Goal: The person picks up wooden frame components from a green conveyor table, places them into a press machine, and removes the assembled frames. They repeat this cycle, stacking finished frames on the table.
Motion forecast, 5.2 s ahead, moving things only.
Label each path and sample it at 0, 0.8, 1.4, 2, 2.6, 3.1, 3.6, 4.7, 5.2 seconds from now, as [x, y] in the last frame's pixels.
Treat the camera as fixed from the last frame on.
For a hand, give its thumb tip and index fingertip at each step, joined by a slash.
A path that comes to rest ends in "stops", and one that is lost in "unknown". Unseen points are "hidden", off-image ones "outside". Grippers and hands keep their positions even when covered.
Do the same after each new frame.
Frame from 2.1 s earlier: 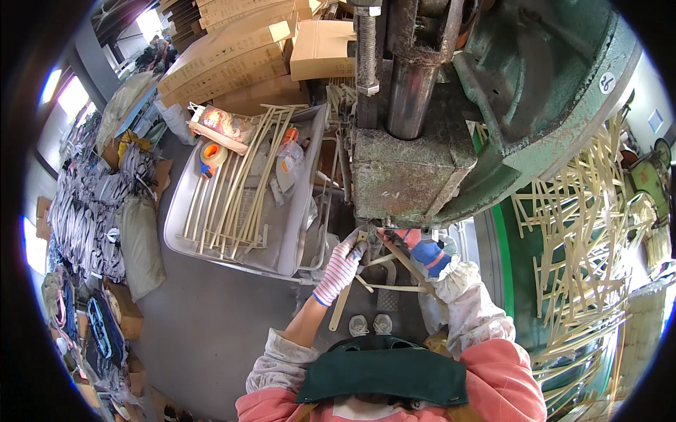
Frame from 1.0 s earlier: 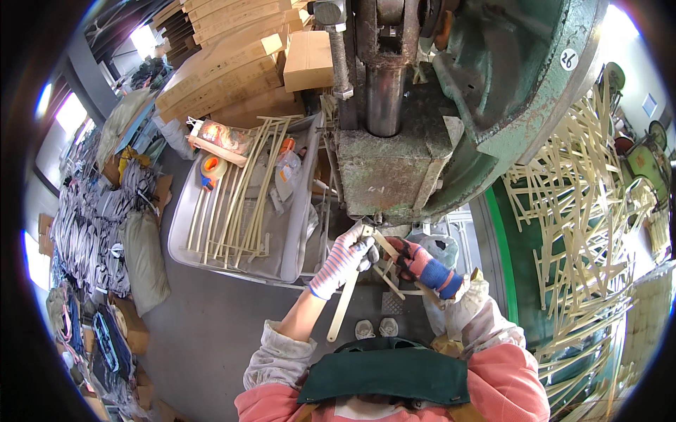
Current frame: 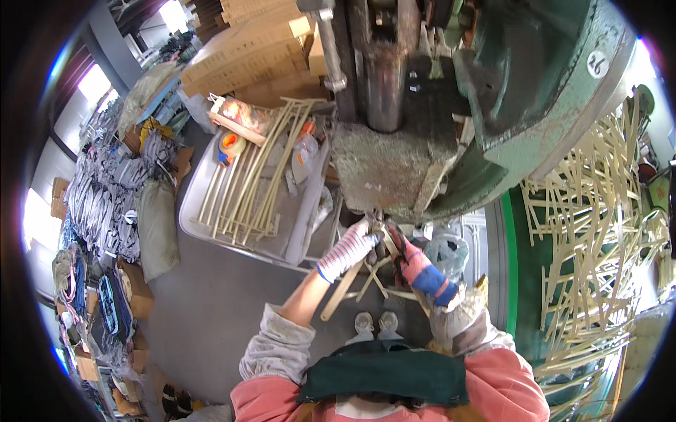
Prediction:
cream folding rack frame (first pair of sections): [376, 268] [366, 261] [374, 260] [376, 259] [296, 302] [345, 347] [387, 310] [375, 278] [377, 273]
left hand: [380, 232]/[380, 229] [335, 259]/[337, 275] [341, 263]/[340, 278] [338, 260]/[338, 274] [192, 261]/[191, 257] [221, 320]/[226, 318] [379, 310]/[378, 314] [387, 241]/[384, 244] [386, 238]/[384, 240]
right hand: [397, 259]/[389, 225] [402, 250]/[397, 229] [414, 264]/[411, 270] [414, 261]/[413, 271] [447, 288]/[443, 283] [464, 325]/[459, 328] [423, 303]/[419, 289] [401, 228]/[404, 223] [404, 227]/[406, 223]

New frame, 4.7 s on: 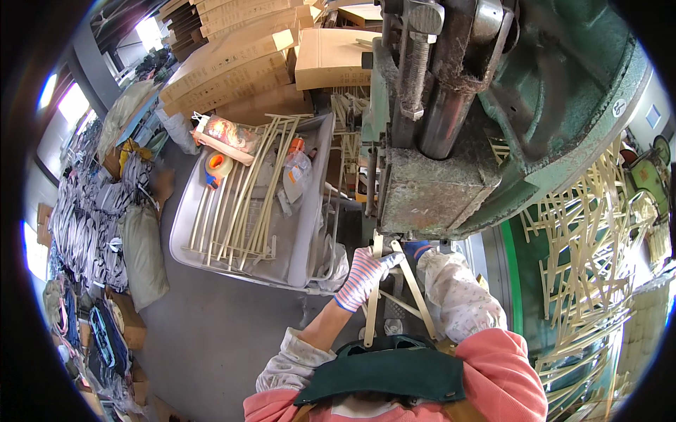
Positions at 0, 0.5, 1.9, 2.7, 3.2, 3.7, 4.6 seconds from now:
cream folding rack frame (first pair of sections): [393, 293] [393, 289] [396, 286] [390, 285] [388, 282] [386, 283] [391, 279]
left hand: [401, 256]/[398, 260] [399, 253]/[397, 255] [385, 255]/[389, 238] [388, 255]/[394, 250] [385, 259]/[382, 240] [368, 276]/[367, 287] [356, 286]/[354, 290]
right hand: [401, 240]/[402, 234] [404, 238]/[405, 234] [394, 240]/[394, 250] [396, 246]/[390, 252] [402, 269]/[407, 243] [417, 273]/[412, 272] [434, 280]/[428, 279]

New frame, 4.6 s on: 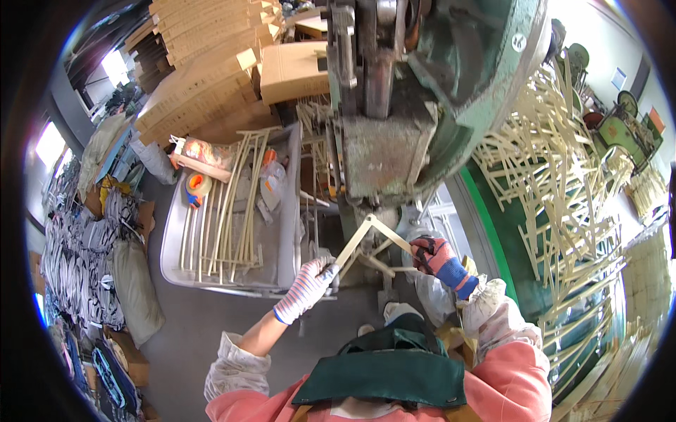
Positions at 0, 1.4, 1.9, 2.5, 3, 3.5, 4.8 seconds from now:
cream folding rack frame (first pair of sections): [372, 255] [523, 325] [532, 293] [622, 169] [607, 198] [609, 199] [607, 221]
cream folding rack frame (second pair of sections): hidden [593, 338] [593, 338] [593, 338] [593, 338] [593, 338] [564, 341]
cream rack frame with crossbars: hidden hidden hidden hidden [583, 122] [581, 87] hidden
left hand: [340, 265]/[339, 271] [511, 316]/[515, 284] [564, 339]/[559, 335] [590, 312]/[602, 304] [582, 126]/[581, 108] [576, 72]/[570, 52] [580, 243]/[592, 231]
right hand: [413, 250]/[407, 252] [575, 321]/[557, 327] [565, 366]/[578, 336] [619, 206]/[625, 198] [584, 193]/[585, 193] [589, 186]/[587, 193] [518, 361]/[524, 363]

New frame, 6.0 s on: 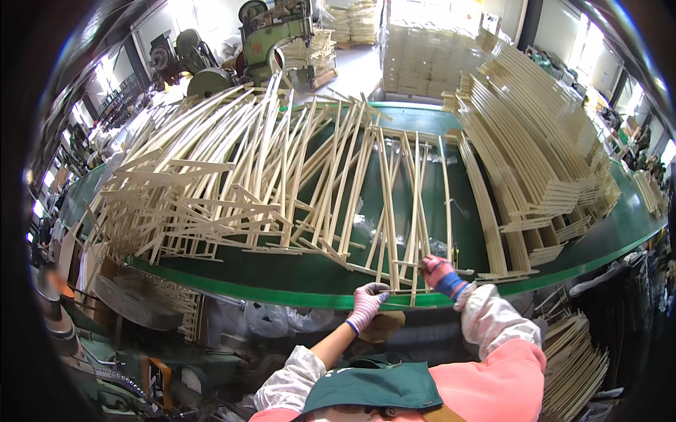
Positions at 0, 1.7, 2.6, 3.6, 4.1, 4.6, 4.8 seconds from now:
cream folding rack frame (second pair of sections): [401, 213] [296, 381] outside outside outside [195, 411] outside
left hand: [388, 293]/[388, 288] [319, 348]/[252, 338] [218, 400]/[222, 392] unknown
right hand: [421, 273]/[424, 264] [603, 63]/[594, 17] [239, 417]/[221, 404] [293, 365]/[301, 371] [325, 228]/[320, 231] [231, 179]/[227, 172] [206, 336]/[196, 335]

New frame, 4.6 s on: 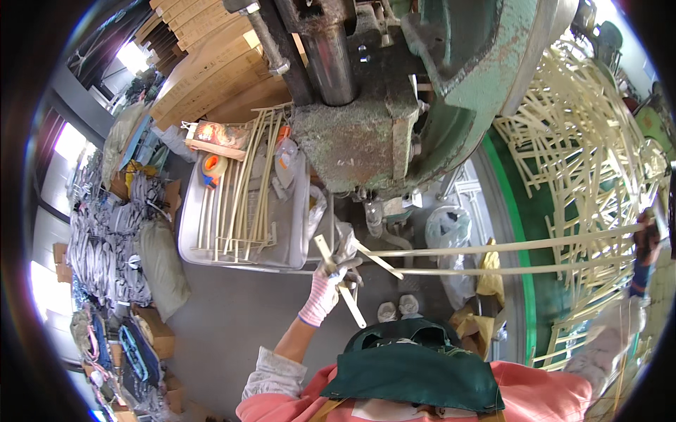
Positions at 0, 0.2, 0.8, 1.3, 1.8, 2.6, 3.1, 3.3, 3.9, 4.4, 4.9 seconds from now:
cream folding rack frame (second pair of sections): [444, 262] [412, 253] [388, 250] [382, 253] [377, 258] [379, 248] [376, 244] [373, 247] [374, 243] [305, 303] [351, 317]
left hand: [344, 265]/[344, 258] [362, 257]/[355, 253] [378, 216]/[364, 215] [375, 225]/[366, 224] [367, 248]/[374, 246] [360, 242]/[367, 227] [349, 255]/[353, 261] [344, 252]/[348, 258] [347, 254]/[338, 247] [198, 287]/[191, 281] [230, 357]/[235, 351]
right hand: [626, 216]/[627, 207] [520, 241]/[516, 227] [399, 232]/[388, 226] [393, 209]/[397, 203] [388, 207]/[384, 209] [387, 204]/[385, 195] [406, 236]/[401, 236] [409, 232]/[405, 239] [408, 229]/[403, 238] [455, 257]/[452, 260] [467, 271]/[459, 277]

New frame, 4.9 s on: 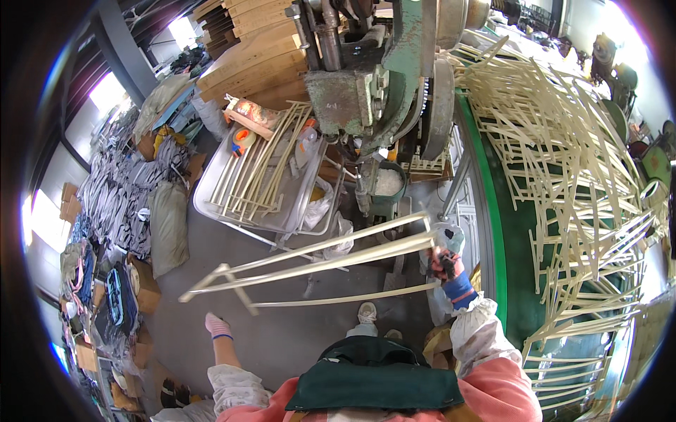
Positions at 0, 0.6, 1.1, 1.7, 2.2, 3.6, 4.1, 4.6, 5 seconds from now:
cream folding rack frame (second pair of sections): [322, 269] [358, 261] [363, 217] [364, 216] [365, 219] [369, 225] [369, 226] [360, 224] [353, 222]
left hand: [208, 295]/[214, 294] [357, 246]/[355, 253] [369, 184]/[365, 191] [367, 185]/[366, 190] [365, 189]/[364, 193] [355, 190]/[358, 180] [354, 187]/[357, 176] [353, 187]/[359, 178] [355, 192]/[361, 184]
right hand: [434, 250]/[428, 256] [394, 244]/[393, 247] [382, 205]/[381, 206] [381, 206]/[378, 209] [395, 202]/[400, 195] [371, 186]/[370, 187] [376, 198]/[380, 195] [374, 188]/[373, 192] [371, 190]/[370, 191]

